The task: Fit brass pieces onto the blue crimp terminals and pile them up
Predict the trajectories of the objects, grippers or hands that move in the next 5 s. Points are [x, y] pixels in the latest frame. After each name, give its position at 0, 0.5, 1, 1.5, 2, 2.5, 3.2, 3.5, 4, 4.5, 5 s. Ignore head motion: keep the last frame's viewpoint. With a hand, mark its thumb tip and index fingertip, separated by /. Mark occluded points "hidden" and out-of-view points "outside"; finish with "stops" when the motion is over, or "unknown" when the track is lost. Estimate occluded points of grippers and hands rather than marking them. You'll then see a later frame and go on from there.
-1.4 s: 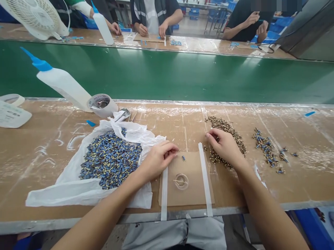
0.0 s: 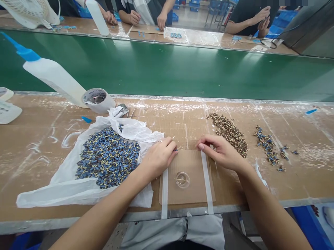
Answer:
thin wooden toothpick: [180, 180] [181, 178] [181, 177] [181, 178] [182, 179] [191, 149] [190, 150] [190, 150] [189, 151] [190, 150] [184, 179]
blue crimp terminal: hidden hidden [176, 150] [179, 151] [182, 151] [185, 152] [185, 153] [185, 153] [185, 154] [186, 154] hidden
left hand: [177, 151]/[175, 152] [177, 147]/[176, 149] [176, 153]/[178, 152] [176, 149]/[182, 149] [182, 153]/[187, 153] [185, 155]/[189, 157] [185, 155]/[189, 159] [185, 155]/[189, 159] [184, 156]/[190, 157] stops
right hand: [199, 146]/[199, 151] [175, 184]/[175, 179] [184, 177]/[188, 175] [179, 180]/[183, 180] [185, 175]/[188, 176] [196, 146]/[198, 148] [194, 148]/[196, 150] [193, 148]/[195, 150] [192, 151]/[196, 154] [196, 149]/[199, 152] [191, 174]/[185, 169]

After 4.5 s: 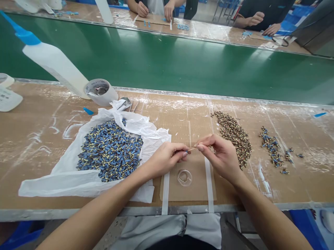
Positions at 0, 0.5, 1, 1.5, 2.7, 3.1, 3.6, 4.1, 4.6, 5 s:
thin wooden toothpick: [194, 148] [187, 176] stops
small brass piece: hidden hidden hidden hidden [192, 145] [189, 147] [188, 149] [188, 151] [187, 149] [187, 145]
left hand: [186, 153]/[192, 155] [186, 153]/[191, 153] [186, 152]/[189, 152] [186, 151]/[190, 152] [185, 151]/[185, 158] [186, 152]/[181, 160] [185, 152]/[182, 160] [186, 156]/[184, 162] [185, 155]/[182, 163] [184, 151]/[183, 157]
right hand: [201, 147]/[203, 150] [194, 173]/[188, 167] [213, 143]/[210, 143] [211, 145]/[206, 145] [194, 147]/[193, 146] [192, 149]/[192, 150] [190, 151]/[191, 153] [188, 156]/[191, 157] [188, 151]/[192, 155] [188, 147]/[189, 152]

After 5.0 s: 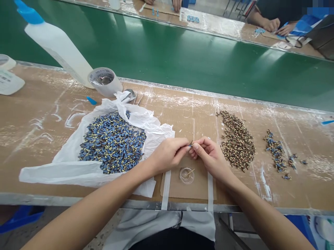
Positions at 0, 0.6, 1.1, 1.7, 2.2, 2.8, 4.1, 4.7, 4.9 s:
blue crimp terminal: [189, 146] [191, 146] [189, 150] [190, 145] [191, 148] [190, 152] [188, 146] [193, 144] hidden
left hand: [188, 148]/[186, 154] [189, 149]/[184, 156] [187, 153]/[182, 160] [189, 149]/[184, 156] [190, 151]/[184, 158] [189, 155]/[184, 161] [186, 149]/[181, 156] [184, 146]/[183, 149] [152, 121]/[149, 126]
right hand: [193, 145]/[193, 149] [194, 145]/[196, 157] [191, 149]/[194, 159] [194, 145]/[196, 156] [197, 145]/[198, 156] [192, 151]/[197, 160] [192, 151]/[191, 149] [197, 145]/[196, 146] [221, 129]/[220, 131]

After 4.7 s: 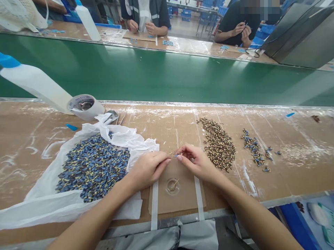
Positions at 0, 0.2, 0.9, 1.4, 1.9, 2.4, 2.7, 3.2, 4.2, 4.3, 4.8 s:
thin wooden toothpick: [175, 184] [175, 184] [175, 184] [175, 184] [175, 184] [175, 184] [175, 184] [173, 188] [180, 156] [180, 156] [177, 159]
left hand: [168, 160]/[169, 162] [136, 140]/[134, 145] unknown
right hand: [179, 157]/[179, 157] [201, 138]/[201, 139] [239, 125]/[239, 127] [217, 129]/[216, 132] [208, 133]/[207, 137] [185, 176]/[183, 174] [179, 192]/[175, 183] [174, 190]/[175, 190] [186, 154]/[185, 155] [185, 154]/[185, 155] [182, 157]/[183, 158]

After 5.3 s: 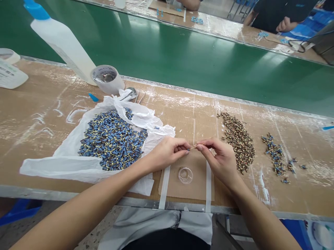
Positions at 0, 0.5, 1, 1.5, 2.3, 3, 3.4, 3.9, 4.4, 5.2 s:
thin wooden toothpick: [194, 147] [193, 147] [198, 164] [187, 175] [195, 148] [193, 150] [196, 166] [187, 174] stops
right hand: [199, 147]/[198, 148] [198, 149]/[196, 150] [202, 162]/[203, 165] [191, 170]/[193, 174] [201, 148]/[200, 149] [198, 152]/[197, 152] [203, 163]/[200, 166] [213, 147]/[209, 145] [225, 137]/[220, 136] [200, 147]/[195, 144]

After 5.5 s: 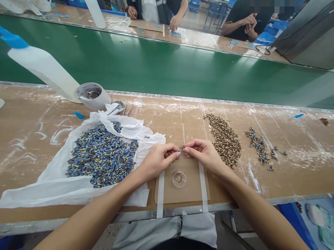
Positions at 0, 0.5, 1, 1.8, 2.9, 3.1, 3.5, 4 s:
blue crimp terminal: [179, 151] [180, 152] [179, 155] [179, 156] [181, 153] [181, 156] [181, 158] [181, 154]
small brass piece: [183, 147] [182, 149] [181, 152] [181, 153] [183, 150] [183, 153] [183, 155] [183, 153]
left hand: [180, 155]/[181, 157] [180, 155]/[181, 158] [177, 157]/[177, 162] [177, 159]/[177, 164] [180, 157]/[178, 164] [180, 159]/[178, 166] [180, 163]/[177, 168] [180, 159]/[179, 164]
right hand: [185, 150]/[184, 149] [183, 154]/[184, 152] [182, 157]/[184, 158] [181, 157]/[185, 158] [184, 152]/[185, 162] [183, 155]/[187, 164] [182, 158]/[186, 166] [184, 153]/[188, 164]

